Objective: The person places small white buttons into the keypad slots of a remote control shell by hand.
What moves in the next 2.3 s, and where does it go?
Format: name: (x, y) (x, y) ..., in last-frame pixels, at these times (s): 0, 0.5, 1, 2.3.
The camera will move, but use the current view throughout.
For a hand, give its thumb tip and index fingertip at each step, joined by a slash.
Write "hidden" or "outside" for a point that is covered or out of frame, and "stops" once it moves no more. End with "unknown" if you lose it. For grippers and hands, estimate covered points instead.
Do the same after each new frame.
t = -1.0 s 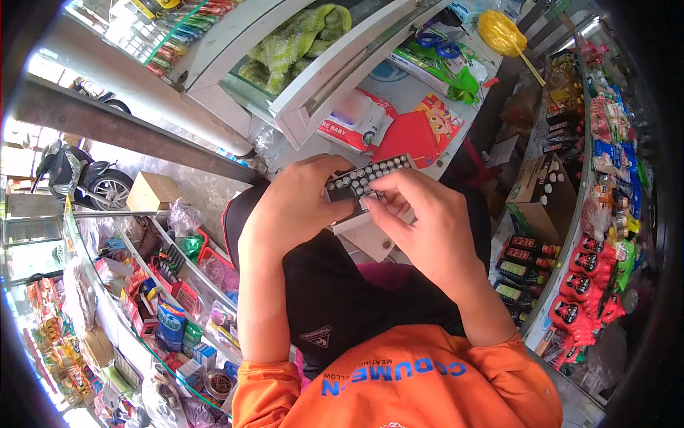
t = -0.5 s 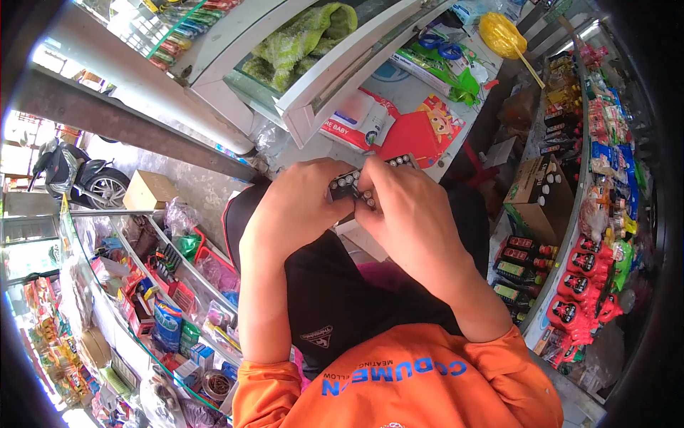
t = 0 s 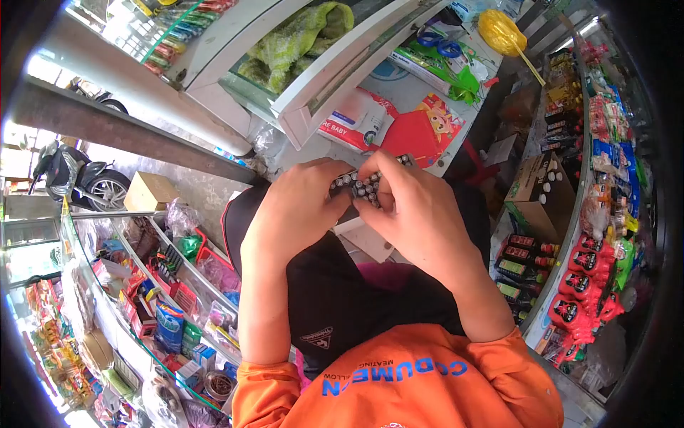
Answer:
left hand: (342, 197)/(345, 173) (347, 205)/(348, 172) (355, 204)/(350, 169) (349, 211)/(346, 175)
right hand: (362, 202)/(374, 182) (425, 164)/(434, 141) (409, 169)/(414, 151) (368, 202)/(360, 141)

